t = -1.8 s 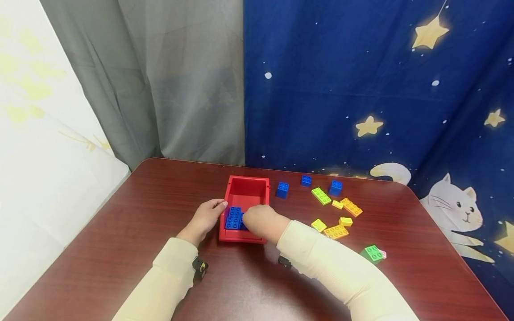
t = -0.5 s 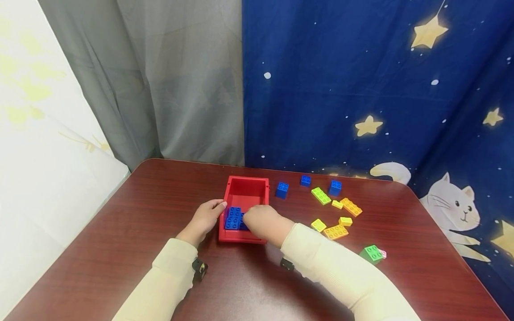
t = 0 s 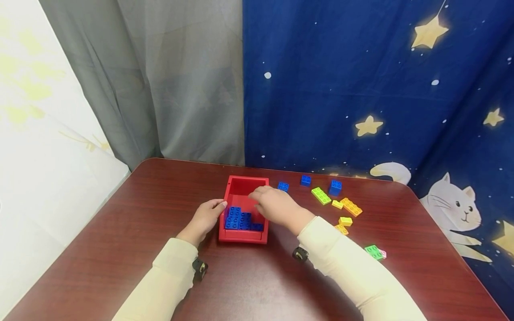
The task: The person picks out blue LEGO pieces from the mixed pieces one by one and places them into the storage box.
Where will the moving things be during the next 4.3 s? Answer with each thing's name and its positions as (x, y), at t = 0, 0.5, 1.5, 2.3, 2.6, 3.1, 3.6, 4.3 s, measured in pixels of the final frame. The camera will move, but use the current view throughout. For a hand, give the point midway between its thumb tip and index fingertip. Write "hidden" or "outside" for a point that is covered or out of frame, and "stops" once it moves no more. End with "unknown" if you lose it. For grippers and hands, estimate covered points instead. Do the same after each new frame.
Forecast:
right hand: (247, 204) (258, 186) (276, 186) (274, 187) (274, 189) (275, 188) (275, 189) (270, 177)

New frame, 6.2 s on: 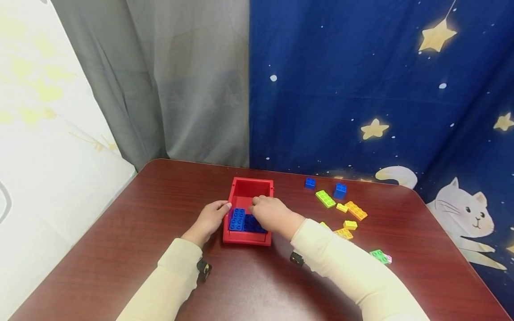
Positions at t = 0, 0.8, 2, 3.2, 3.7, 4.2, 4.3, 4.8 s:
right hand: (249, 216) (252, 216) (252, 218) (255, 206) (273, 195) (293, 189) (297, 188) (314, 184)

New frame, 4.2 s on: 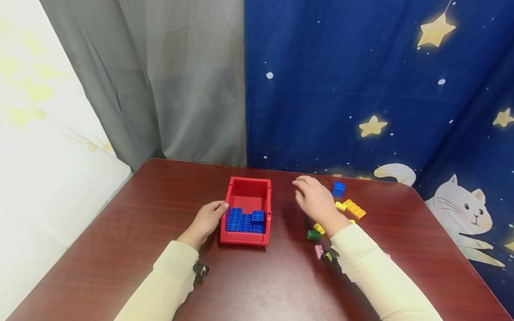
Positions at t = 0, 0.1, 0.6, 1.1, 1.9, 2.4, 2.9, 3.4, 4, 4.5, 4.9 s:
tall blue square LEGO brick: (339, 189) (339, 189) (339, 189) (338, 188) (337, 187) (336, 187) (337, 187) (338, 191) (336, 180) (321, 172) (308, 170)
right hand: (291, 188) (295, 187) (312, 183) (327, 183) (335, 185) (334, 186) (334, 187) (337, 188) (332, 177) (316, 170) (302, 169)

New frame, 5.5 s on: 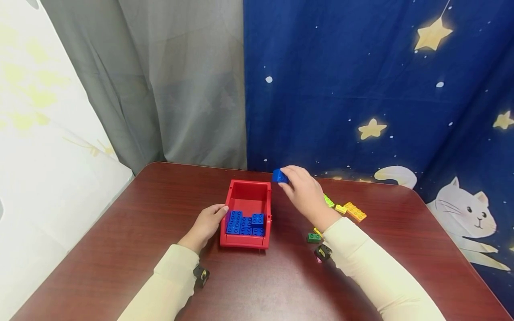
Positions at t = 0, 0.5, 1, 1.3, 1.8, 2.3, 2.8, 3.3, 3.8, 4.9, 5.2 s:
tall blue square LEGO brick: (279, 177) (263, 185) (250, 193) (246, 195) (241, 198) (238, 201) stops
right hand: (276, 178) (257, 186) (243, 193) (238, 195) (233, 198) (231, 201) (230, 202) (230, 204) (229, 205) (238, 196) (251, 191)

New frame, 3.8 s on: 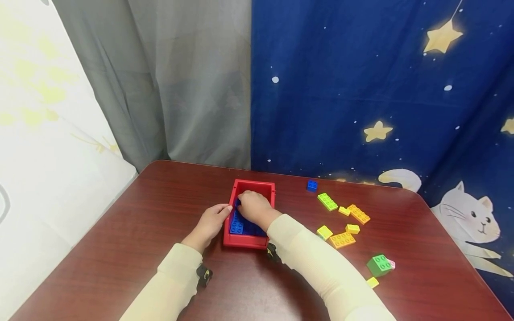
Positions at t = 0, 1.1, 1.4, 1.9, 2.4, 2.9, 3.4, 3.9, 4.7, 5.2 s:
right hand: (233, 204) (242, 196) (255, 192) (279, 185) (294, 183) (305, 185) (309, 187) stops

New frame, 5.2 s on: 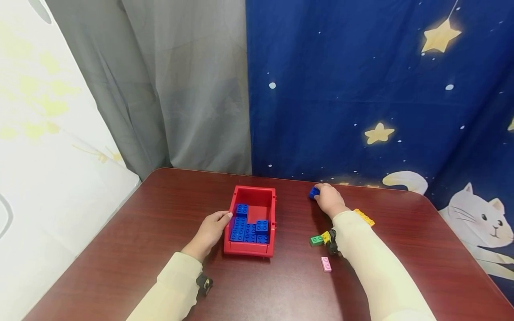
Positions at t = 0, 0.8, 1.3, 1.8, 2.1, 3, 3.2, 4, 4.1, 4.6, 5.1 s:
small blue square LEGO brick: (314, 193) (307, 187) (290, 184) (269, 193) (262, 200) (251, 212) (250, 213) (248, 214) stops
right hand: (311, 191) (302, 186) (286, 185) (266, 193) (257, 199) (246, 211) (245, 211) (244, 213) stops

